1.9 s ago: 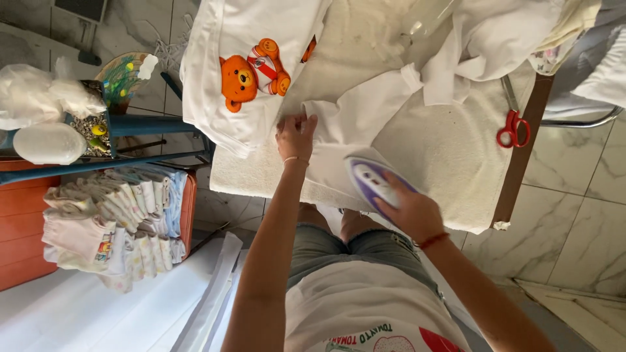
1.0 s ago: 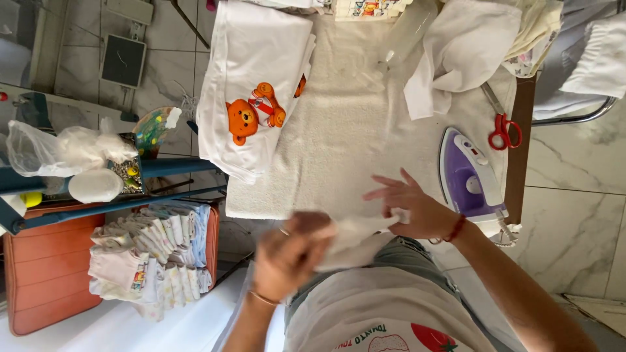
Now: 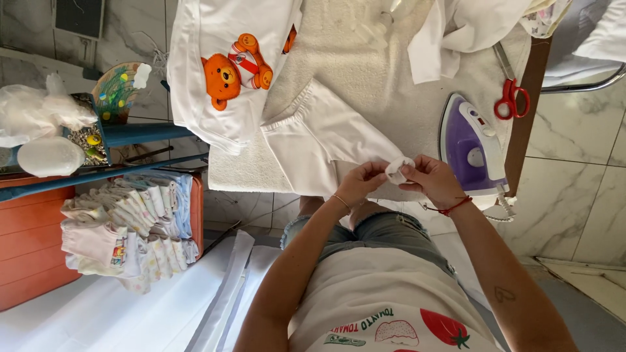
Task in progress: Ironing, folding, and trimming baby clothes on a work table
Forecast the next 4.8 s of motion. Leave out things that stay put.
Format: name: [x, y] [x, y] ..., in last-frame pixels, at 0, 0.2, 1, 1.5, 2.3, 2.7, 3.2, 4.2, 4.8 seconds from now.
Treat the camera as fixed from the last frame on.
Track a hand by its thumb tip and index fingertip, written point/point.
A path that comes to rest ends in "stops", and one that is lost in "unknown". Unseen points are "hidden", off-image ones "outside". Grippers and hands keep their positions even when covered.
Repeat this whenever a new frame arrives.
purple and white iron: [472, 150] [472, 150] [472, 150] [472, 150] [472, 150] [470, 148] [369, 150] [353, 128] [365, 139]
small white baby pants: [326, 137] [326, 137] [341, 134] [345, 142] [338, 135] [338, 145] [314, 140] [307, 147] [307, 144]
left hand: [385, 176]/[387, 168] [391, 176]/[381, 176] [337, 164]/[345, 132] [335, 166]/[345, 121] [400, 170]/[391, 131] [407, 208]/[425, 199] [285, 142]/[272, 120] [277, 140]/[269, 119] [277, 141]/[270, 120]
right hand: [402, 165]/[406, 170] [400, 171]/[409, 176] [412, 170]/[432, 160] [425, 190]/[459, 160] [417, 202]/[447, 163] [470, 151]/[496, 133] [362, 154]/[367, 128] [333, 133]/[341, 107] [353, 144]/[361, 117]

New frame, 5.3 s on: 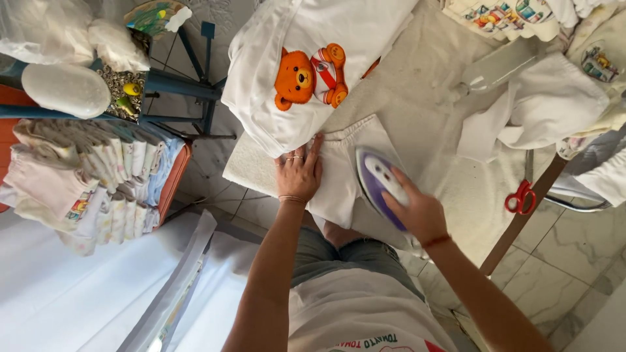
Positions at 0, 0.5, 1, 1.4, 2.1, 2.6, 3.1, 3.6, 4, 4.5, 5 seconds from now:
purple and white iron: [385, 187] [423, 233] [387, 171] [444, 221] [490, 222] stops
small white baby pants: [342, 171] [355, 172] [344, 174] [358, 173] [375, 236] [419, 164] [357, 181] [356, 176] [348, 182] [391, 176] [380, 182]
left hand: [318, 159]/[322, 137] [318, 159]/[322, 137] [318, 159]/[323, 137] [333, 154]/[343, 134] [450, 288]/[443, 278] [486, 274]/[503, 273] [278, 215]/[286, 210] [303, 205]/[285, 201] [301, 208]/[290, 207] [406, 216]/[398, 193] [373, 188]/[369, 171]
right hand: [384, 199]/[393, 172] [426, 252]/[424, 228] [386, 176]/[402, 153] [442, 224]/[459, 204] [392, 268]/[389, 264] [468, 207]/[469, 200] [420, 206]/[424, 199] [435, 181]/[447, 173] [349, 228]/[354, 222] [453, 189]/[423, 182] [423, 185]/[428, 189]

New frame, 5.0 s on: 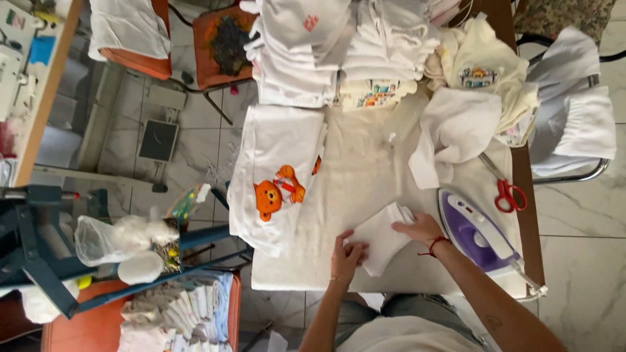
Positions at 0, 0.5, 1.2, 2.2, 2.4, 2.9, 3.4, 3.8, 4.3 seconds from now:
small white baby pants: [379, 237] [388, 84] [401, 31] hidden hidden hidden hidden hidden hidden
small white baby pants: [458, 129] [458, 129] [456, 129] [402, 229] [378, 212] [366, 221] [366, 217] [376, 218] [366, 233]
left hand: [358, 245]/[351, 233] [334, 246]/[339, 246] [342, 246]/[344, 244] [366, 224]/[359, 221] [326, 233]/[327, 237] [333, 248]/[325, 243] [340, 233]/[333, 233] [330, 219]/[324, 219] [349, 255]/[347, 254]
right hand: [389, 226]/[404, 226] [382, 89]/[392, 68] [471, 133]/[496, 136] [456, 248]/[458, 246] [467, 246]/[461, 243] [426, 263]/[436, 258] [429, 256]/[440, 244] [445, 254]/[476, 221] [438, 273]/[441, 257]

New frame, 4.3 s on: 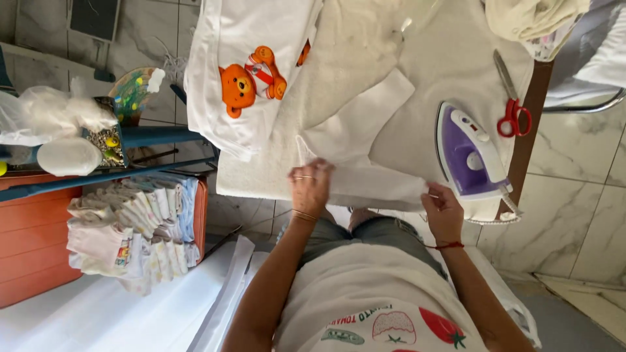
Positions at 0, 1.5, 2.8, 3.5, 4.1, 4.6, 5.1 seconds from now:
purple and white iron: [471, 154] [471, 154] [398, 200] [352, 189] [367, 189] [370, 185] [377, 182]
small white baby pants: [354, 147] [356, 153] [343, 144] [339, 136] stops
left hand: [332, 169]/[330, 168] [400, 234]/[420, 214] [314, 160]/[304, 163] [291, 159]/[286, 166] stops
right hand: [423, 196]/[430, 180] [471, 195]/[479, 178] [387, 200]/[398, 178] [337, 200]/[339, 173] [350, 202]/[348, 175] [359, 185]/[373, 164] [365, 183]/[379, 163]

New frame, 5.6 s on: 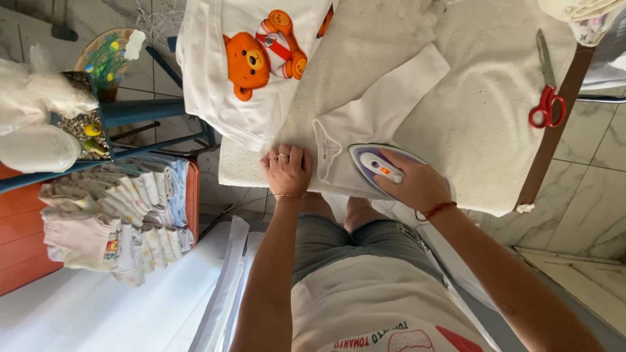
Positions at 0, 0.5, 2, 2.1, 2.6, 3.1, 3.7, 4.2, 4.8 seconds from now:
purple and white iron: [393, 173] [388, 173] [516, 158] [516, 158] [516, 158] [516, 158] [509, 158] [376, 140] [375, 134]
small white baby pants: [364, 122] [364, 122] [388, 192] [374, 166] [371, 140] [371, 149] [364, 152] [342, 163] [334, 158]
left hand: [303, 151]/[297, 159] [301, 152]/[296, 159] [354, 184]/[340, 151] [330, 147]/[324, 111] [368, 167]/[354, 129] [389, 161]/[378, 119] [428, 209]/[457, 193] [291, 142]/[286, 141] [286, 143]/[279, 144]
right hand: [376, 179]/[383, 150] [369, 185]/[372, 154] [445, 208]/[442, 186] [451, 179]/[454, 165] [439, 148]/[448, 151] [443, 167]/[472, 130] [506, 156]/[543, 134] [371, 154]/[370, 124] [371, 146]/[375, 112]

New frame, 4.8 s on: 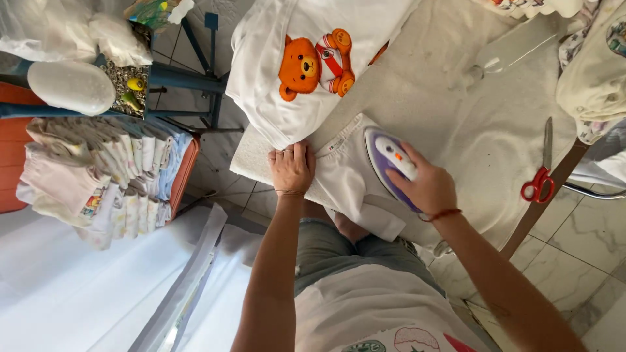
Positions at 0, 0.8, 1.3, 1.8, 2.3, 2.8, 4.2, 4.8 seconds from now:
purple and white iron: [396, 168] [383, 152] [387, 144] [448, 199] [464, 164] [523, 183] stops
small white baby pants: [350, 178] [351, 176] [352, 175] [362, 170] [366, 175] [366, 181] [447, 223] [452, 231]
left hand: [310, 151]/[303, 150] [309, 152]/[302, 151] [308, 152]/[302, 151] [308, 152]/[301, 152] [313, 151]/[306, 150] [343, 169]/[328, 159] [444, 250]/[443, 222] [471, 292]/[483, 272]
right hand: [391, 179]/[402, 149] [378, 146]/[398, 126] [379, 142]/[400, 120] [439, 196]/[461, 178] [456, 160]/[481, 139] [426, 182]/[432, 171] [476, 253]/[474, 249] [447, 232]/[463, 227]

